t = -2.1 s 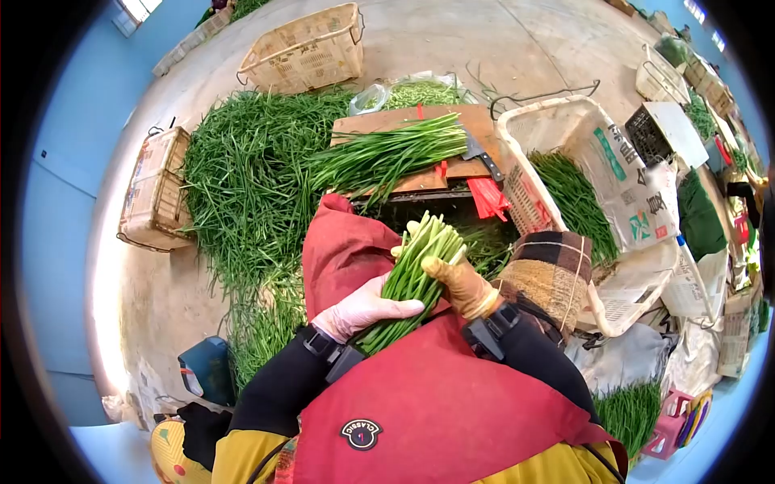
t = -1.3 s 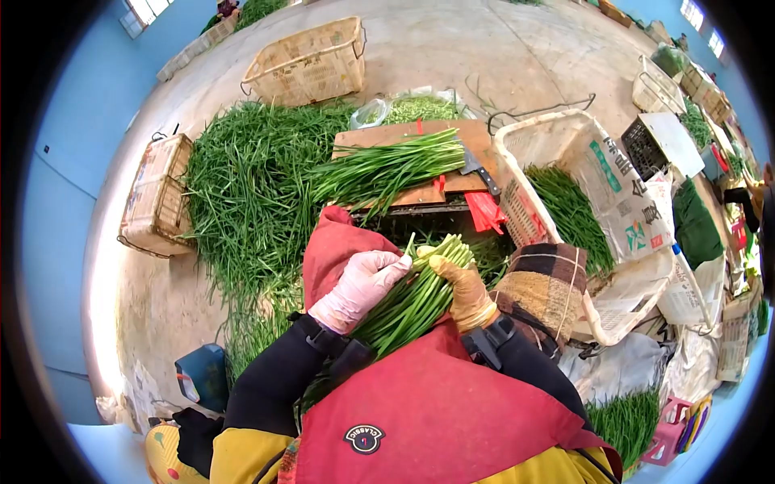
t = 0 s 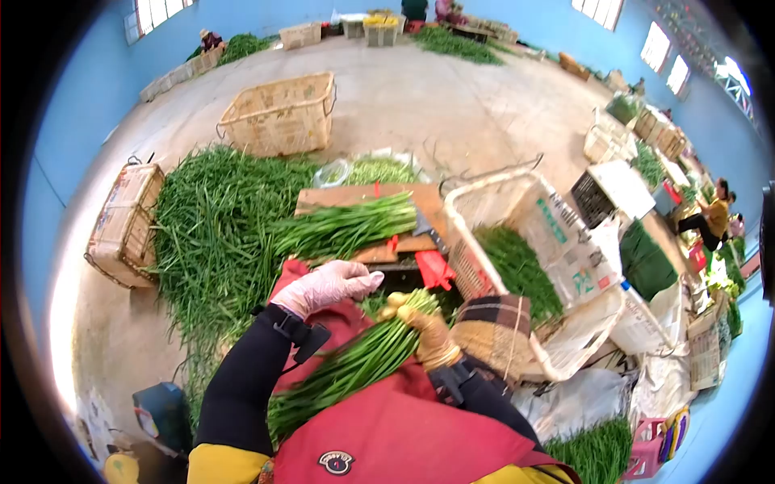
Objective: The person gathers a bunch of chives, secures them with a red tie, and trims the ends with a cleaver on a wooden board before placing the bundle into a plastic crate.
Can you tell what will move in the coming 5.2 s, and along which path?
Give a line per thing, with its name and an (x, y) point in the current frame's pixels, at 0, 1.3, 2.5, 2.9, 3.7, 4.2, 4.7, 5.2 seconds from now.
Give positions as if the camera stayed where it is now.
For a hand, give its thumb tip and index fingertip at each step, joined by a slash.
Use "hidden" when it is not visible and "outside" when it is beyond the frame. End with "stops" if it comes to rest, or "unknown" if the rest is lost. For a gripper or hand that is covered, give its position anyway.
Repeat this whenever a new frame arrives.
bunch of green chives: (357, 359) (511, 273) (290, 256) (245, 254) (360, 203) (363, 206) (360, 208) (358, 209)
left hand: (380, 283)/(374, 290) (345, 306)/(348, 292) (229, 212)/(228, 189) (188, 220)/(187, 201) (379, 216)/(376, 181) (386, 227)/(380, 184) unknown
right hand: (403, 310)/(391, 296) (606, 287)/(606, 277) (400, 336)/(395, 331) (414, 339)/(406, 337) (413, 262)/(404, 259) (425, 189)/(424, 186) (403, 221)/(403, 219) (393, 218)/(396, 219)

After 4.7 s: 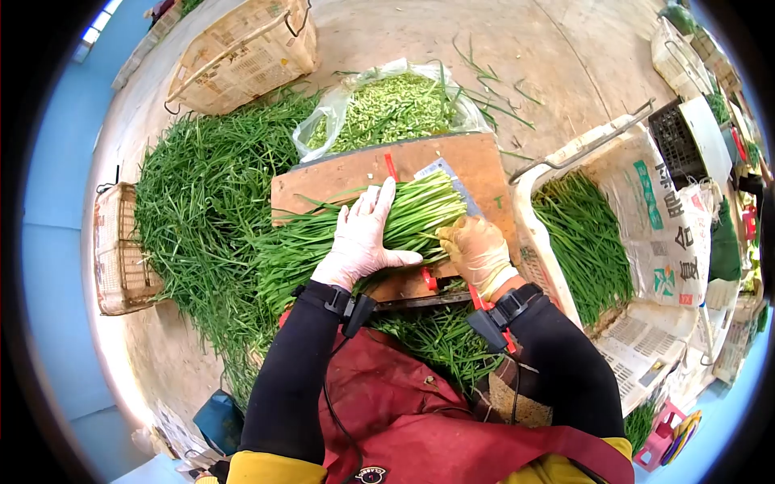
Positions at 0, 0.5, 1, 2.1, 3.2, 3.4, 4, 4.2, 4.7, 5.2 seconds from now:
bunch of green chives: (362, 235) (358, 237) (357, 239) (358, 241) (351, 242) (350, 242) (328, 260) hidden hidden hidden
single chive stalk: hidden hidden hidden hidden hidden hidden (634, 167) (390, 268) hidden hidden
right hand: (442, 242)/(442, 234) (425, 241)/(430, 236) (423, 242)/(424, 238) (438, 248)/(447, 234) (451, 252)/(458, 237) (443, 241)/(451, 235) (539, 265)/(534, 250) (430, 323)/(428, 314) (482, 372)/(472, 355) (646, 340)/(645, 328)

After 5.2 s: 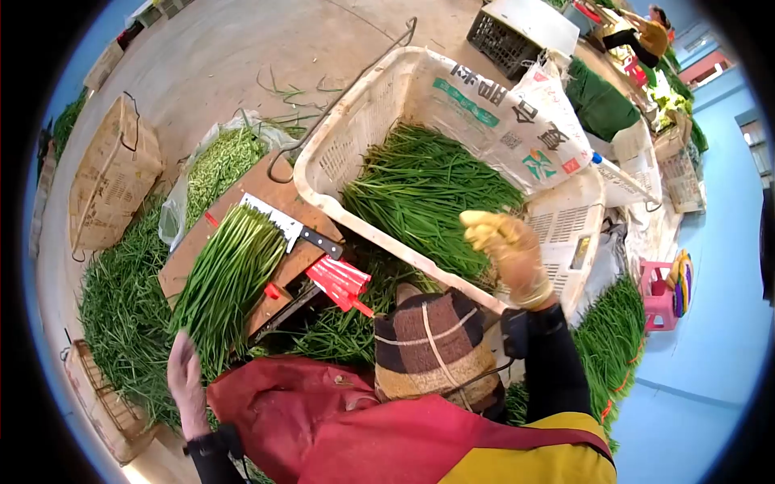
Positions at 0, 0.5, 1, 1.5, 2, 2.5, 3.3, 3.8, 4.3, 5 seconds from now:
white plastic crate with printed sack lining: (454, 181) (433, 179) (430, 165) (429, 166) (427, 166) (422, 165) (425, 166) stops
heap of untrimmed chives: (430, 196) (430, 196) (430, 196) (423, 181) (420, 182) (420, 175) (424, 177) (424, 186) stops
left hand: (196, 357)/(184, 333) (350, 215)/(361, 189) (357, 182)/(354, 176) stops
right hand: (474, 231)/(464, 221) (448, 159)/(436, 142) (453, 188)/(458, 162) (410, 222)/(429, 187) (422, 222)/(434, 187) (392, 174)/(394, 155) (374, 195)/(376, 180) (432, 180)/(455, 155) (418, 195)/(430, 176) (435, 198)/(445, 169)

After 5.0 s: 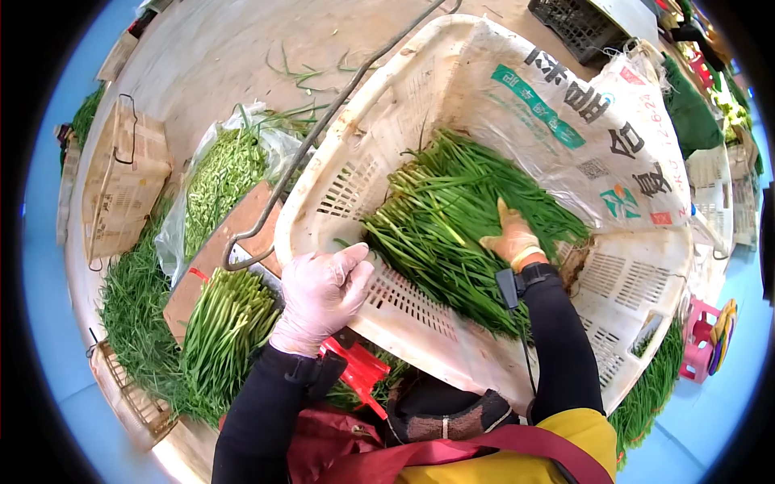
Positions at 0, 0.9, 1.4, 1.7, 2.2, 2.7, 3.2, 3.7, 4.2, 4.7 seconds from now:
bunch of green chives: hidden hidden hidden hidden hidden hidden hidden (461, 214) (470, 246) (467, 266)
white plastic crate with printed sack lining: (482, 218) (478, 215) (471, 213) (476, 214) (482, 222) (481, 215) (469, 214) (478, 221) (508, 230) (508, 230)
heap of untrimmed chives: (466, 224) (471, 225) (455, 226) (453, 229) (460, 233) (454, 231) (450, 232) (454, 228) (466, 219) (466, 219)
left hand: (362, 262)/(364, 250) (363, 263)/(363, 250) (364, 262)/(366, 249) (364, 263)/(361, 250) (364, 263)/(362, 252) (365, 264)/(361, 251) (361, 265)/(358, 252) (370, 265)/(361, 261) (422, 266)/(435, 220) (433, 265)/(444, 253)
right hand: (486, 238)/(503, 196) (430, 216)/(441, 180) (477, 203)/(509, 170) (492, 209)/(509, 193) (468, 283)/(467, 246) (461, 181)/(490, 134) (451, 181)/(466, 161) (442, 199)/(449, 182) (455, 228)/(458, 214) (445, 270)/(442, 242)

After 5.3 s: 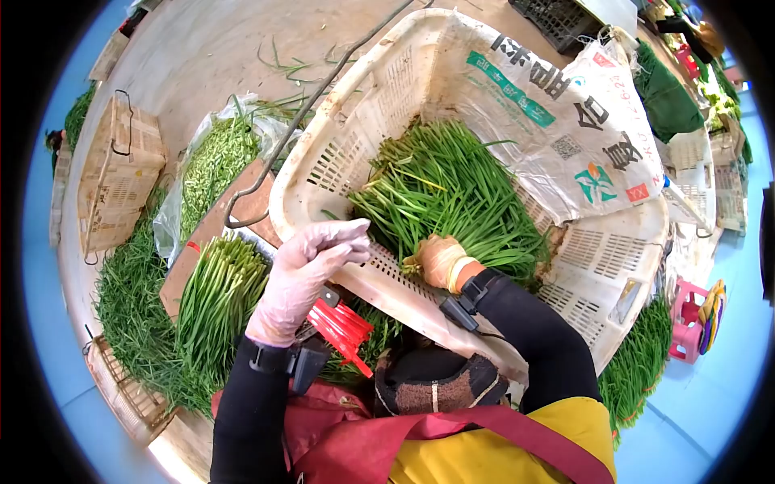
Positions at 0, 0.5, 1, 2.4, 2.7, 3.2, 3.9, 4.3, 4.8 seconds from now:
bunch of green chives: (454, 252) (473, 252) (607, 227) outside outside outside (284, 476) outside (288, 482)
left hand: (347, 244)/(358, 223) (288, 312)/(296, 293) (219, 407)/(222, 392) outside outside outside outside outside outside
right hand: (422, 267)/(408, 261) (431, 260)/(429, 252) (749, 256)/(746, 218) unknown

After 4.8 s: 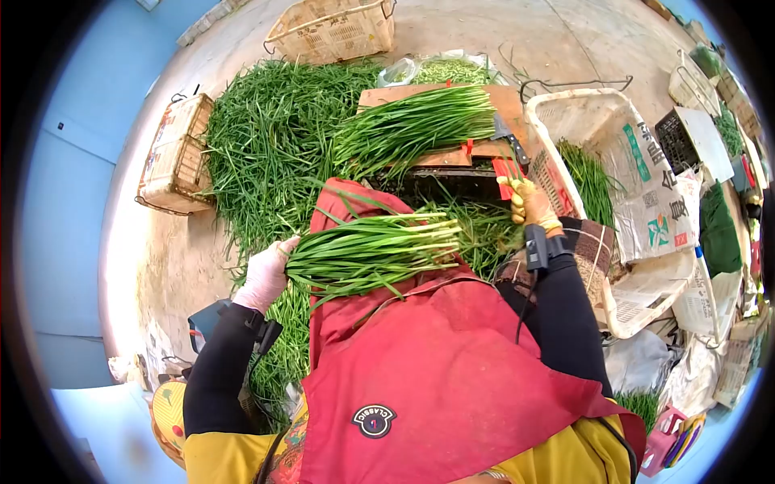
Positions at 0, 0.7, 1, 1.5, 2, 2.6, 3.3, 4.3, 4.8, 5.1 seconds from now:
bunch of green chives: (367, 250) (376, 222) (372, 226) (368, 229) (368, 228) (363, 230) stops
left hand: (290, 257)/(298, 235) (313, 252)/(313, 236) (318, 255)/(318, 237) (315, 261)/(315, 245) (317, 253)/(317, 240) (311, 259)/(313, 244) (301, 257)/(309, 246) (317, 264)/(312, 247) (313, 264)/(310, 250) (304, 260)/(312, 250)
right hand: (508, 179)/(495, 180) (468, 178)/(459, 165) (466, 189)/(466, 179) (489, 182)/(489, 184) (405, 208)/(428, 212) (488, 215)/(493, 203) (487, 224)/(498, 223) (403, 233)/(420, 231) (440, 228)/(442, 225) (451, 213)/(458, 218)

